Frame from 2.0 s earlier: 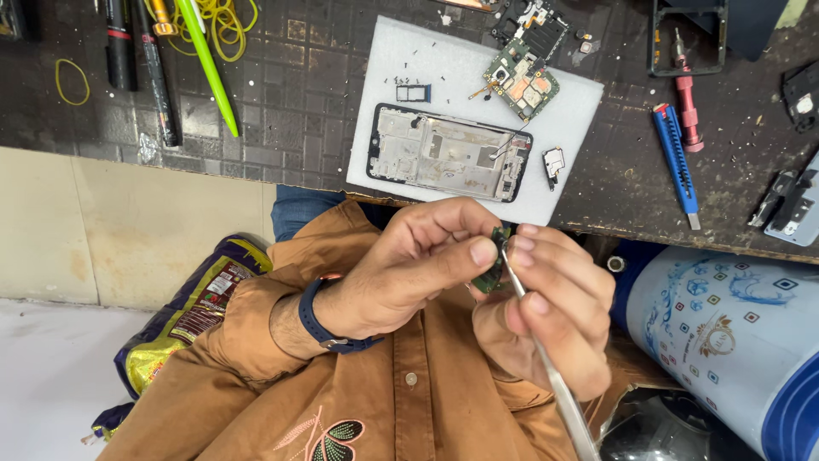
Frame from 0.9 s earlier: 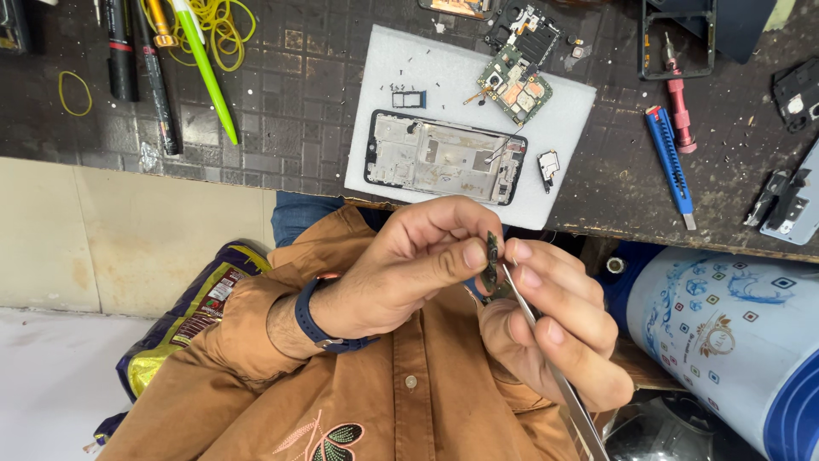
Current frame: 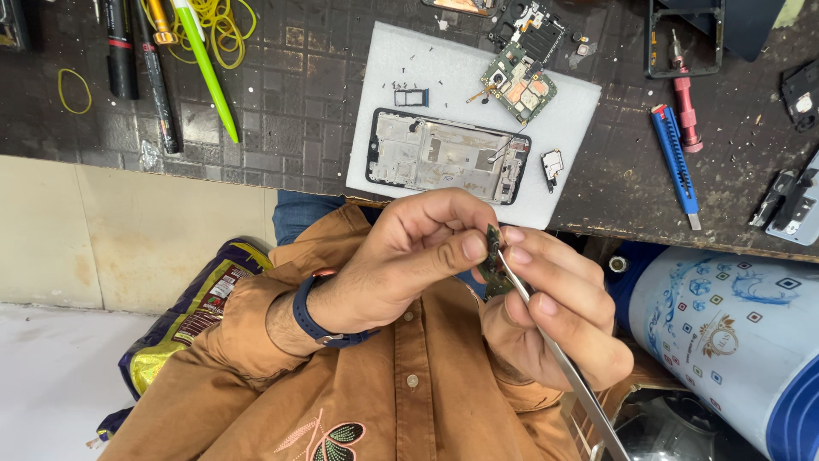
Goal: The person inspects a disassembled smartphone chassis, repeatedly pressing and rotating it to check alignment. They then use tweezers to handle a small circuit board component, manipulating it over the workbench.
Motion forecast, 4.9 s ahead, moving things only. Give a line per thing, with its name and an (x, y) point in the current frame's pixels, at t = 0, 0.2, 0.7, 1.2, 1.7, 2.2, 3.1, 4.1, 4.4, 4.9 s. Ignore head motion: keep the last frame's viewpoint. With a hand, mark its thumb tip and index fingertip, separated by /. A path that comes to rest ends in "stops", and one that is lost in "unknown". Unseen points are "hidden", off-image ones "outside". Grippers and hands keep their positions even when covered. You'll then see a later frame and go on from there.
small green circuit board: (494, 262) (494, 263) (494, 260) (483, 252) (488, 274) (491, 282) (496, 272) (496, 228) (499, 225) (502, 232)
silver metal tweezers: (567, 366) (565, 362) (565, 362) (651, 333) (542, 379) (521, 388) (623, 369) (658, 307) (662, 250) (668, 216)
left hand: (475, 242)/(495, 236) (475, 241)/(494, 238) (474, 241)/(496, 235) (471, 241)/(482, 239) (475, 258)/(493, 261) (477, 269)/(495, 281) (484, 259)/(501, 262) (481, 227)/(489, 218) (487, 222)/(496, 213) (491, 226)/(508, 215)
right hand: (507, 288)/(556, 290) (512, 298)/(559, 293) (510, 295)/(560, 292) (519, 262)/(551, 258) (484, 297)/(529, 309) (479, 302)/(516, 335) (550, 321)/(598, 310) (534, 238)/(549, 236) (539, 221)/(541, 227) (574, 219)/(559, 223)

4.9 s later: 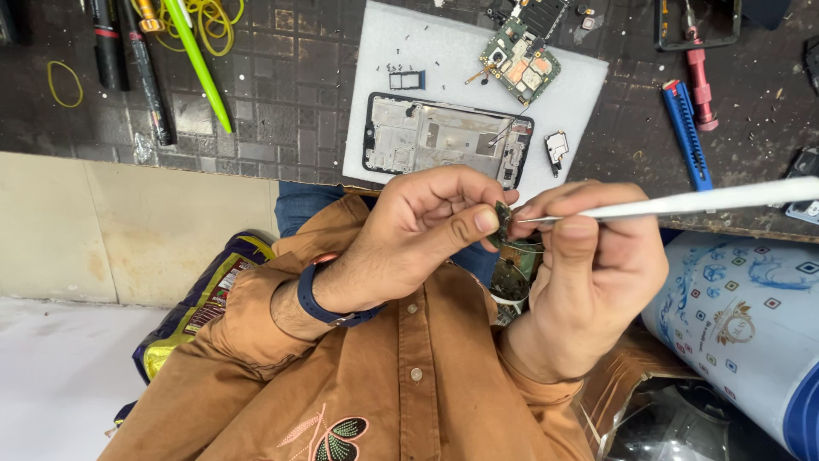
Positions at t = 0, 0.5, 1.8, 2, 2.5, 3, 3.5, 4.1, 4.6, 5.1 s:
small green circuit board: (500, 224) (502, 222) (503, 219) (489, 203) (486, 204) (498, 215) (504, 216) (501, 212) (492, 239) (387, 166)
silver metal tweezers: (672, 205) (662, 255) (652, 285) (674, 255) (649, 255) (653, 298) (648, 293) (645, 289) (572, 328) (683, 158)
left hand: (488, 218)/(507, 207) (489, 216)/(505, 203) (487, 216)/(499, 201) (479, 204)/(483, 190) (470, 192)/(497, 188) (481, 201)/(512, 198) (488, 205)/(506, 205) (488, 206)/(500, 202) (479, 221)/(497, 226) (371, 161)/(386, 150)
right hand: (572, 210)/(558, 214) (551, 224)/(559, 217) (559, 252)/(563, 220) (613, 244)/(595, 219) (592, 220)/(579, 216) (557, 243)/(582, 229) (553, 237)/(575, 228) (544, 225)/(566, 225) (530, 267)/(558, 263) (636, 206)/(638, 183)

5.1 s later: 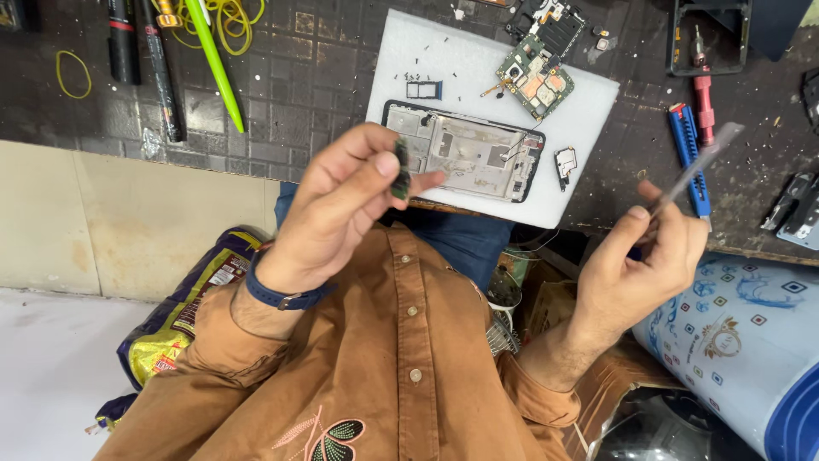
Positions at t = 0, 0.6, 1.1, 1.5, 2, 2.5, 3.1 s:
small green circuit board: (401, 169) (311, 119) (405, 178) (485, 249) (501, 253) (535, 220) (625, 183)
silver metal tweezers: (691, 173) (664, 169) (661, 144) (669, 142) stops
left hand: (385, 163)/(400, 152) (303, 133)/(299, 110) (394, 192)/(393, 172) (458, 254)/(465, 239) (464, 252)/(473, 236) (430, 191)/(433, 176) (413, 146)/(402, 117)
right hand: (641, 218)/(644, 195) (648, 212)/(657, 204) (663, 219)/(676, 213) (526, 246)/(531, 234) (503, 252)/(513, 244) (531, 235)/(555, 230) (604, 204)/(621, 190)

